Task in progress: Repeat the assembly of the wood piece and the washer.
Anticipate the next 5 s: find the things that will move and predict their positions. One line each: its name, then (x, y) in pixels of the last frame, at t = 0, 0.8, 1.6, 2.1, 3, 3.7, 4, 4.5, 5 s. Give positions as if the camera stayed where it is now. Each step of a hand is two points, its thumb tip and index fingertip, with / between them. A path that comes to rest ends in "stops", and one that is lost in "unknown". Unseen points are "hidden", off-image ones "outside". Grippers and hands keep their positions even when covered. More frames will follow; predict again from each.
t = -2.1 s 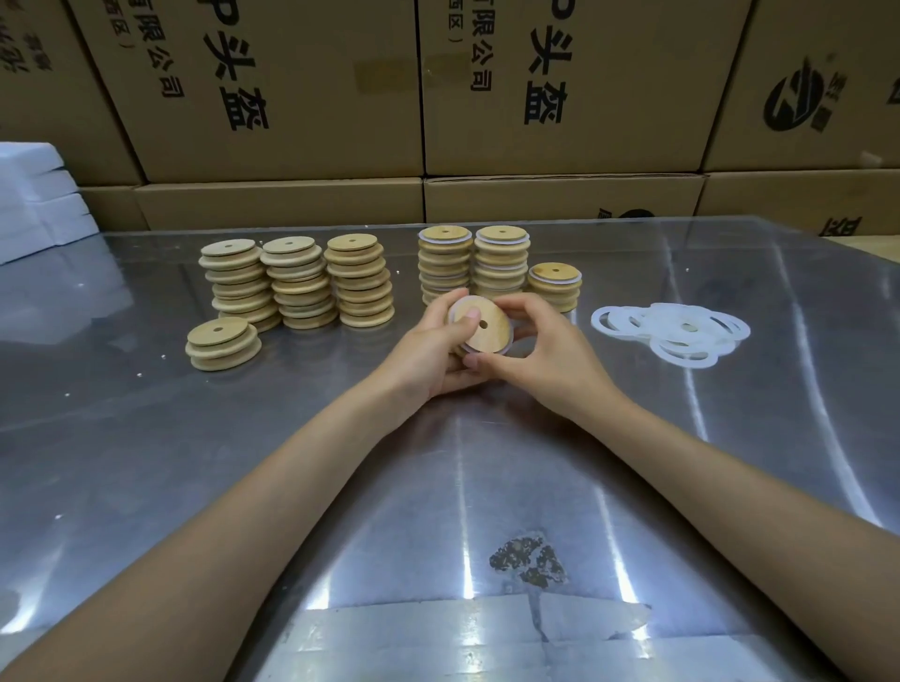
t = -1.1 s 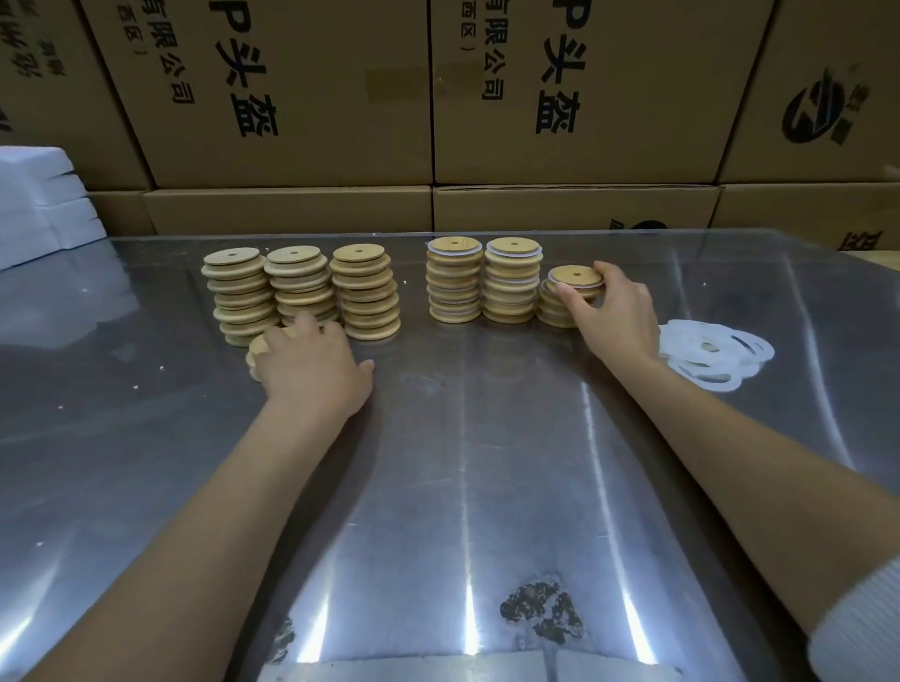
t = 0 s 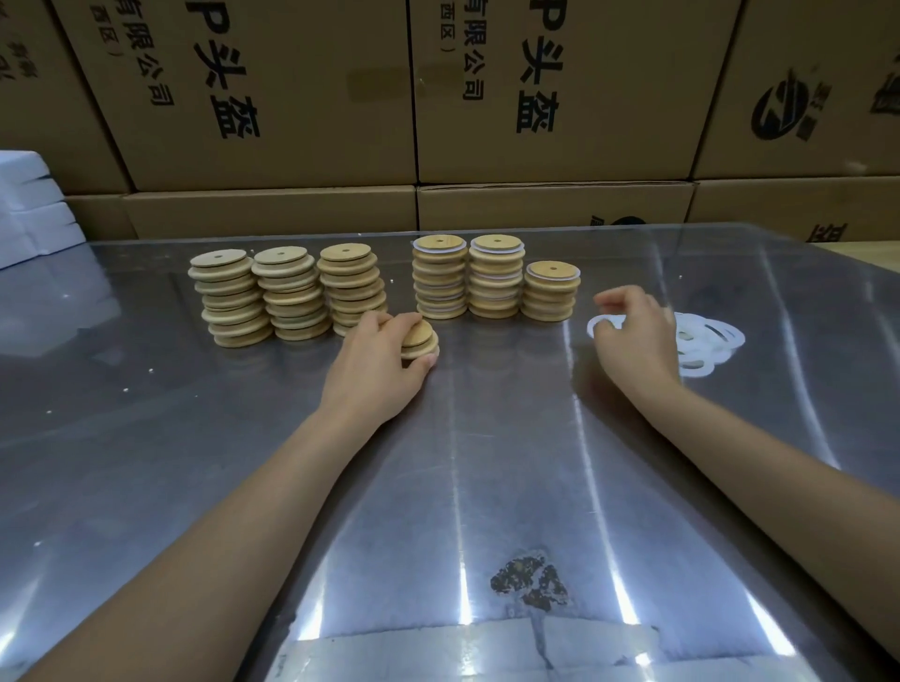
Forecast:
round wooden disc: (411, 336) (499, 376) (499, 370) (513, 349) (503, 356) (505, 354) (502, 351) (506, 360) (483, 344)
round wooden disc: (418, 353) (397, 351) stops
white ring washer: hidden (571, 332) (508, 370) (512, 353) (502, 350) (502, 352) (501, 352) (504, 356) (487, 345)
left hand: (431, 352)/(417, 308) (517, 404)/(491, 323) (521, 401)/(497, 301) (506, 360)/(481, 332) (487, 334)/(480, 335) (480, 336)/(482, 335) (474, 338)/(476, 339) (496, 376)/(487, 343) (489, 363)/(483, 338)
right hand: (614, 321)/(600, 298) (572, 313)/(565, 297) (495, 350)/(499, 321) (505, 323)/(512, 312) (512, 319)/(520, 326) (519, 321)/(527, 328) (519, 322)/(522, 328) (511, 331)/(523, 336) (507, 317)/(513, 321)

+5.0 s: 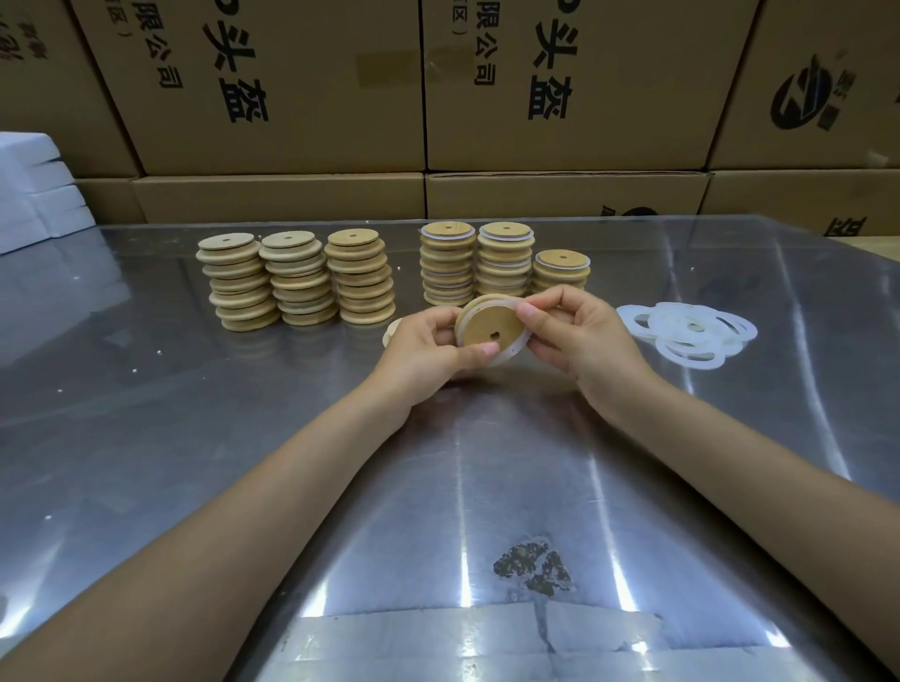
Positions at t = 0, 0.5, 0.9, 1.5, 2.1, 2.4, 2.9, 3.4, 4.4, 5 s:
round wooden disc: (491, 329) (485, 336) (484, 330) (476, 323) (478, 330) (474, 324) (468, 317) (471, 316) (475, 324) (497, 325)
white ring washer: (494, 332) (488, 339) (485, 333) (477, 324) (480, 331) (474, 325) (469, 319) (473, 316) (476, 324) (497, 325)
left hand: (496, 350)/(490, 325) (510, 354)/(490, 327) (514, 344)/(485, 322) (499, 335)/(484, 311) (508, 346)/(479, 324) (504, 337)/(474, 320) (495, 327)/(466, 314) (499, 322)/(472, 307) (500, 332)/(476, 303) (514, 367)/(486, 281)
right hand: (515, 304)/(521, 308) (503, 309)/(506, 315) (504, 304)/(511, 315) (510, 300)/(512, 313) (499, 310)/(504, 309) (495, 314)/(507, 317) (497, 315)/(501, 322) (511, 307)/(505, 313) (510, 311)/(507, 311) (473, 343)/(500, 305)

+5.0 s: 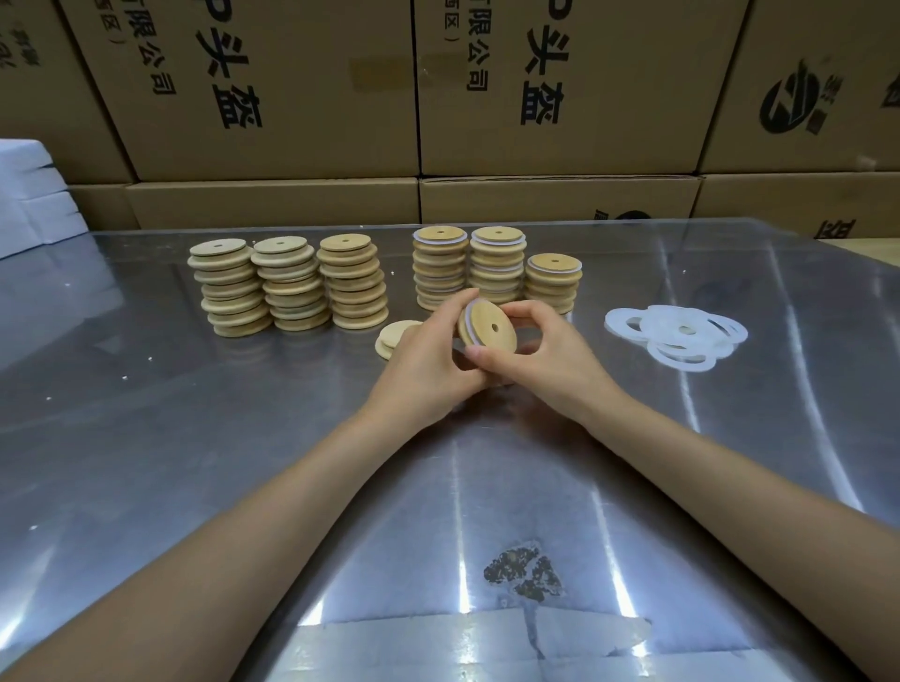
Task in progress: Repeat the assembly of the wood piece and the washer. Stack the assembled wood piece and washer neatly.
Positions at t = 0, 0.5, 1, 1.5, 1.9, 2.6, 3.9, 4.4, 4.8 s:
round wooden disc: (488, 329) (573, 258) (554, 251) stops
round wooden disc: (398, 339) (419, 337) (451, 341) (456, 344) (468, 354) (477, 354) (511, 350) (499, 344) (499, 345)
white ring washer: (488, 329) (573, 258) (554, 252) stops
white ring washer: hidden hidden hidden hidden hidden (613, 311) (512, 354) (499, 351) (499, 344)
left hand: (505, 371)/(477, 286) (461, 353)/(422, 325) (466, 354)/(459, 325) (474, 356)/(450, 303) (490, 368)/(455, 303) (495, 372)/(467, 307) (519, 360)/(487, 326) (493, 335)/(484, 323) (489, 324)/(482, 328)
right hand: (465, 347)/(491, 309) (557, 266)/(591, 245) (545, 257)/(572, 235) (549, 255)/(601, 231) (601, 329)/(621, 301) (630, 303)/(614, 288) (510, 323)/(515, 315) (508, 322)/(517, 321) (514, 316)/(522, 320)

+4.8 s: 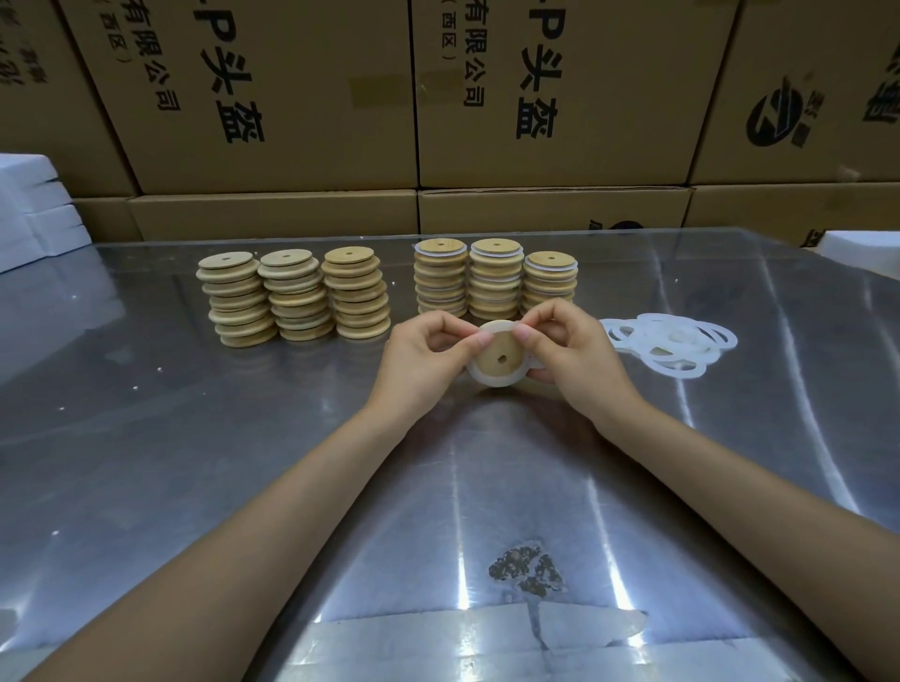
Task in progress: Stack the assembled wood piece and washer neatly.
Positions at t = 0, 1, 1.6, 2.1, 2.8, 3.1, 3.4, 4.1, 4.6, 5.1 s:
round wooden disc: (501, 354) (498, 357) (503, 360) (487, 356) (484, 352) (485, 339) (482, 331) (482, 342) stops
white ring washer: (499, 353) (500, 357) (502, 354) (487, 356) (487, 357) (488, 343) (485, 335) (483, 346) (480, 350) (476, 347)
left hand: (490, 333)/(483, 338) (478, 336)/(481, 339) (485, 360)/(477, 341) (496, 353)/(498, 342) (502, 366)/(482, 352) (501, 347)/(471, 341) (495, 334)/(469, 332) (497, 349)/(477, 338) (499, 368)/(465, 348) (497, 364)/(451, 345)
right hand: (513, 326)/(521, 330) (519, 330)/(525, 334) (513, 344)/(526, 342) (504, 338)/(514, 343) (490, 338)/(503, 333) (505, 317)/(515, 325) (502, 314)/(514, 320) (505, 320)/(510, 317) (491, 333)/(507, 324) (496, 337)/(509, 335)

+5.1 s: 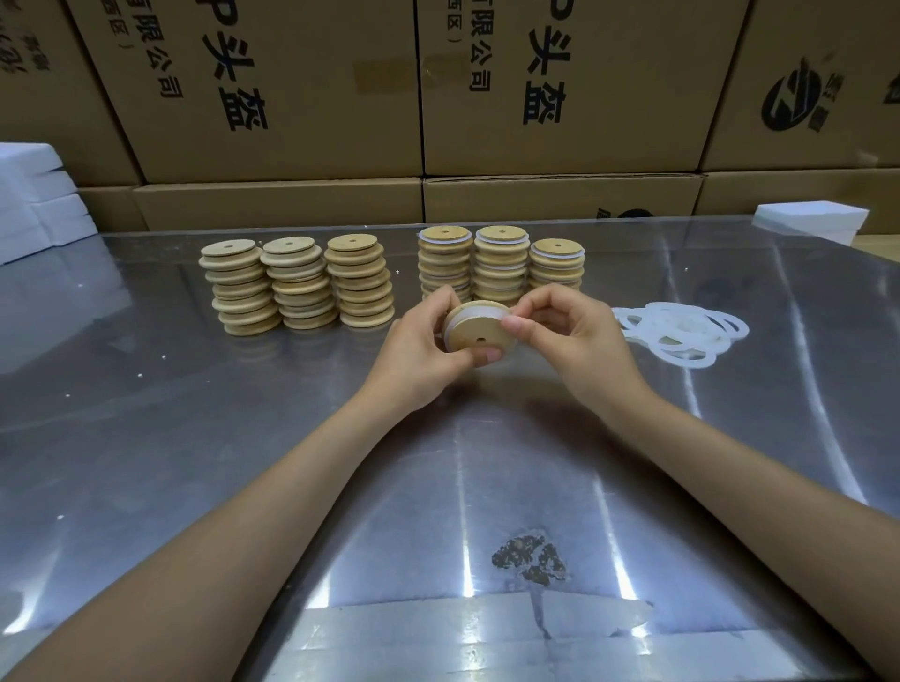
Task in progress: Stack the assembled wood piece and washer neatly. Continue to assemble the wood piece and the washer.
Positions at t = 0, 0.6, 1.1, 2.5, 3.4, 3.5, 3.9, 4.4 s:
round wooden disc: (480, 332) (481, 332) (479, 334) (493, 320) (559, 238) stops
white ring washer: (480, 335) (482, 335) (479, 337) (493, 320) (559, 238) stops
left hand: (502, 352)/(455, 332) (506, 357)/(459, 337) (503, 358)/(461, 336) (503, 325)/(501, 303) (503, 324)/(480, 291) (501, 325)/(481, 292) (497, 330)/(483, 291) (436, 323)/(420, 282)
right hand: (500, 324)/(514, 322) (507, 319)/(517, 321) (502, 326)/(515, 322) (478, 353)/(510, 309) (549, 237)/(590, 222) (548, 238)/(590, 223) (557, 267)/(606, 239) (610, 326)/(617, 321)

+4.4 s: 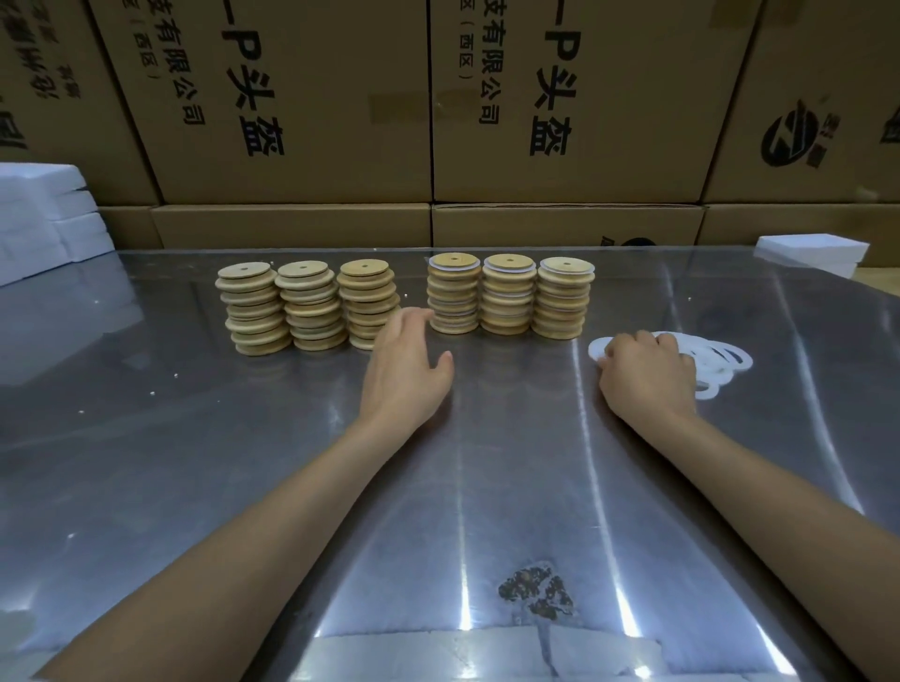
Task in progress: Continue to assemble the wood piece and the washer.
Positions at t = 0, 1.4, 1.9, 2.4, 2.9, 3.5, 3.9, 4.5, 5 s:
round wooden disc: (366, 270) (528, 387) (523, 393) (512, 365) (508, 363) (509, 365) (508, 365) (510, 365) (504, 370)
white ring washer: (613, 350) (544, 341) (520, 375) (512, 367) (508, 364) (507, 364) (508, 361) (510, 365) (507, 374)
left hand: (444, 348)/(430, 308) (533, 407)/(536, 375) (539, 418)/(510, 380) (501, 396)/(507, 343) (494, 358)/(486, 359) (490, 349)/(485, 355) (488, 354)/(484, 358) (488, 357)/(484, 359) (494, 393)/(496, 356)
right hand: (615, 354)/(622, 350) (561, 316)/(552, 318) (526, 352)/(530, 361) (524, 352)/(538, 351) (518, 346)/(530, 345) (525, 339)/(534, 348) (530, 340)/(531, 347) (531, 339)/(533, 347) (519, 345)/(531, 349)

